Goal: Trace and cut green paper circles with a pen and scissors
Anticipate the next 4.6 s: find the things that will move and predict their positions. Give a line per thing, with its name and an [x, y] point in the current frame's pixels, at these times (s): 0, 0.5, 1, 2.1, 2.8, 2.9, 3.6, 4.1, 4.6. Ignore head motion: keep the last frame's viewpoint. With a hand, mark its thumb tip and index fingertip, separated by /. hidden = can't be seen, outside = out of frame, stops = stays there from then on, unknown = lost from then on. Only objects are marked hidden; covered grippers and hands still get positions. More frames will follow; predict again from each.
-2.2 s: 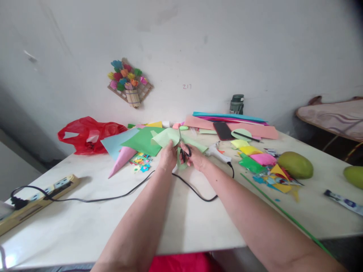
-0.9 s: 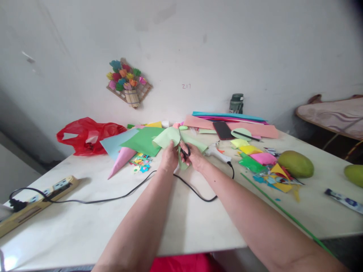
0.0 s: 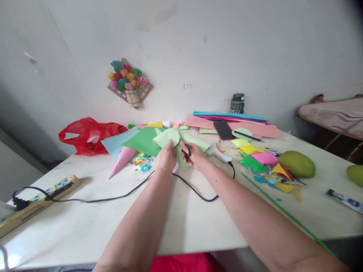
left hand: [172, 140]/[176, 140] [172, 140]/[175, 139] [170, 139]/[175, 142] [171, 141]/[171, 139] [170, 141]/[168, 138] stops

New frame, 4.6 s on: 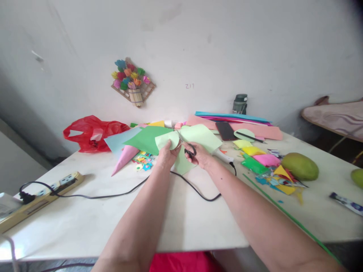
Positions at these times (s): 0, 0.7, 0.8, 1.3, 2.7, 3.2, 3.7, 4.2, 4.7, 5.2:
light green paper sheet: [193, 140] [195, 139] [195, 139] [195, 139] [194, 139] [194, 139] [187, 160] [185, 163] stops
left hand: [171, 139]/[170, 137] [174, 141]/[172, 137] [174, 141]/[172, 136] [175, 142]/[174, 136] [173, 141]/[173, 137] [172, 141]/[172, 137] [168, 141]/[164, 138] [167, 140]/[163, 139] [171, 140]/[169, 140] [171, 140]/[169, 140]

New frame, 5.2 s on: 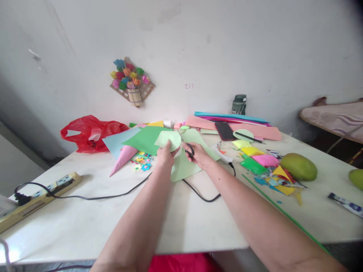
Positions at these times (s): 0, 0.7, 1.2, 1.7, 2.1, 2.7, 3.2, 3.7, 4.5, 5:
left hand: [170, 140]/[168, 140] [166, 141]/[164, 141] [166, 141]/[163, 142] [169, 141]/[166, 141] [169, 140]/[166, 141] [166, 140]/[163, 141] [162, 140]/[158, 142] [166, 140]/[163, 140] [167, 140]/[163, 141] [164, 140]/[161, 141]

